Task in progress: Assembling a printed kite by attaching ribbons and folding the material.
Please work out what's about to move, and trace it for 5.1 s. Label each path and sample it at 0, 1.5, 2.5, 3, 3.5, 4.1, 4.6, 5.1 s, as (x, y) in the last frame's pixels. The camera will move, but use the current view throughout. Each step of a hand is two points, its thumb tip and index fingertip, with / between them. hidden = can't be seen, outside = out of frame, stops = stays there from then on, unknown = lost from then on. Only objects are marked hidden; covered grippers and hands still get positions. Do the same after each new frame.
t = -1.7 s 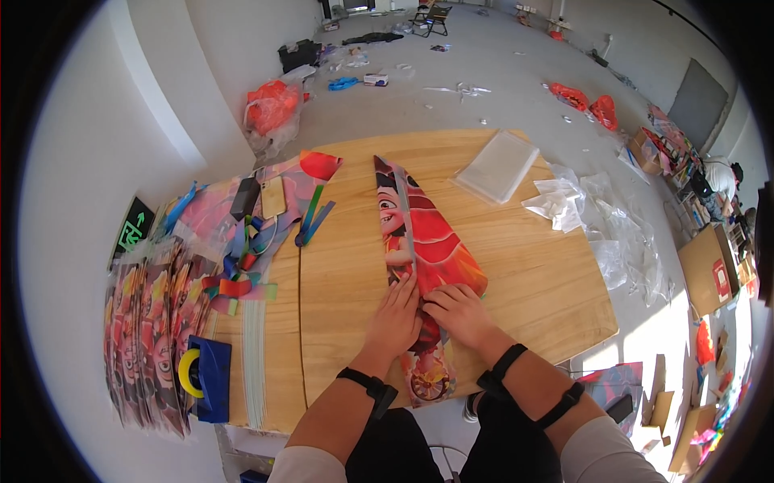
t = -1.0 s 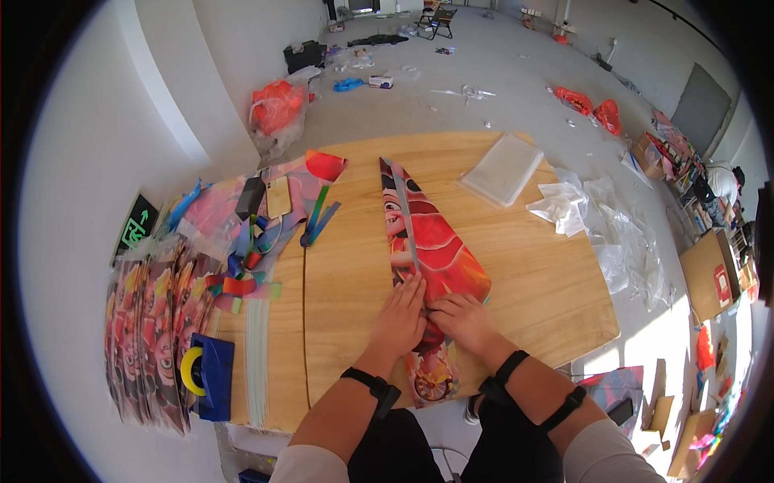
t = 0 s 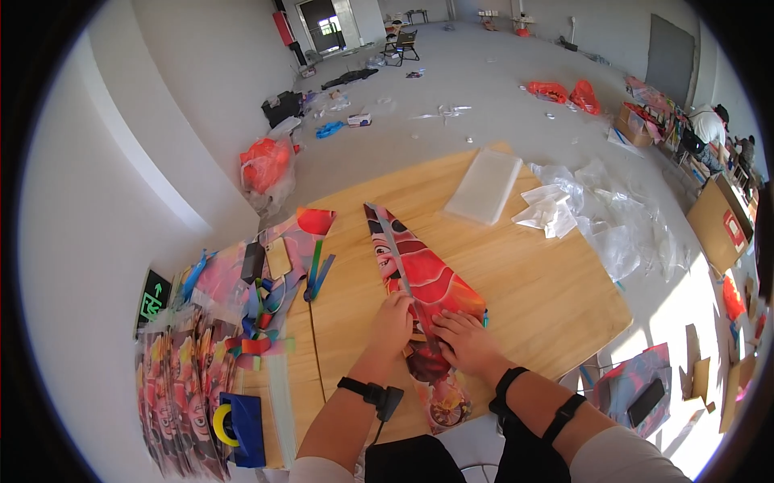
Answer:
left hand: (406, 313)/(410, 299) (400, 262)/(396, 245) (397, 261)/(391, 239) (402, 263)/(394, 239) (403, 262)/(399, 242) (440, 370)/(427, 336) stops

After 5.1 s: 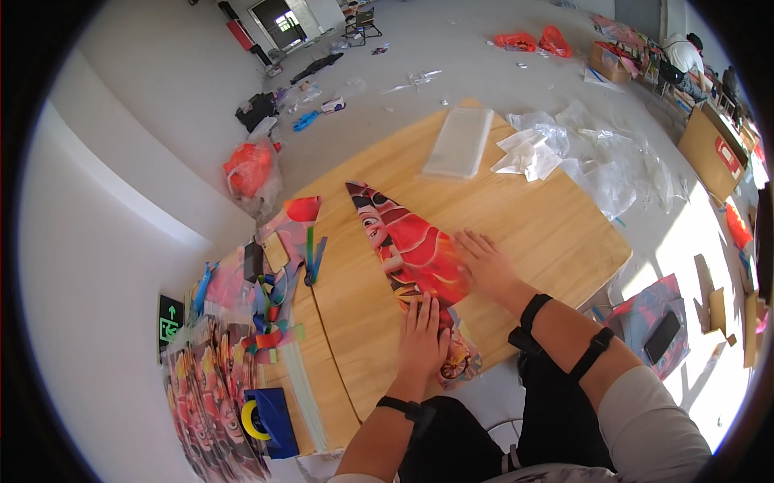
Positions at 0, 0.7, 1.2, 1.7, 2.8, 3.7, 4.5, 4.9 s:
left hand: (446, 331)/(433, 299) (449, 331)/(436, 300) (450, 329)/(436, 299) (450, 329)/(436, 299) (454, 329)/(442, 305) (415, 325)/(409, 302) (418, 326)/(411, 304) (415, 327)/(411, 308)
right hand: (463, 268)/(457, 240) (466, 261)/(467, 234) (463, 256)/(473, 251) (463, 250)/(464, 245) (411, 291)/(404, 275) (417, 280)/(410, 279) (429, 290)/(415, 259) (430, 296)/(416, 259)

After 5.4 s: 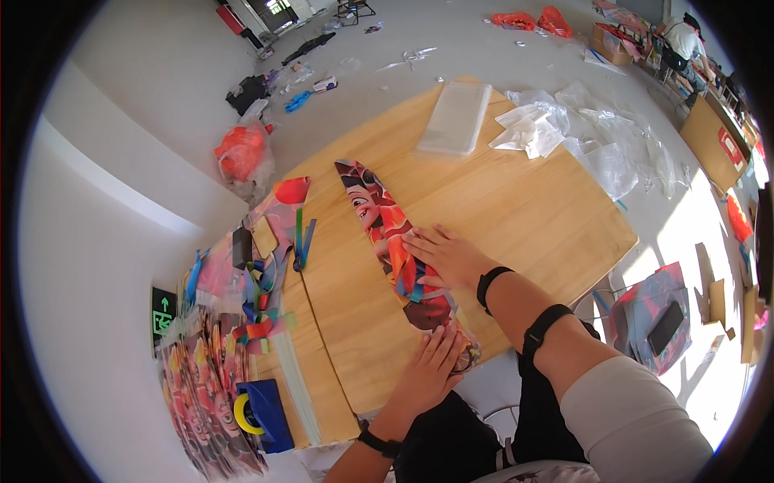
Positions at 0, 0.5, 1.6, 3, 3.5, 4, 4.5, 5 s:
red cartoon-printed kite: (404, 257) (402, 259) (402, 259) (422, 290) (429, 304) stops
left hand: (461, 375)/(459, 337) (413, 316)/(399, 285) (404, 312)/(408, 291) (488, 419)/(489, 392) (444, 404)/(446, 372) (439, 374)/(441, 349) (446, 379)/(457, 355) (453, 379)/(456, 363)
right hand: (421, 281)/(407, 242) (421, 282)/(406, 243) (421, 283)/(406, 243) (451, 325)/(434, 286) (461, 336)/(443, 297) (458, 339)/(441, 299) unknown

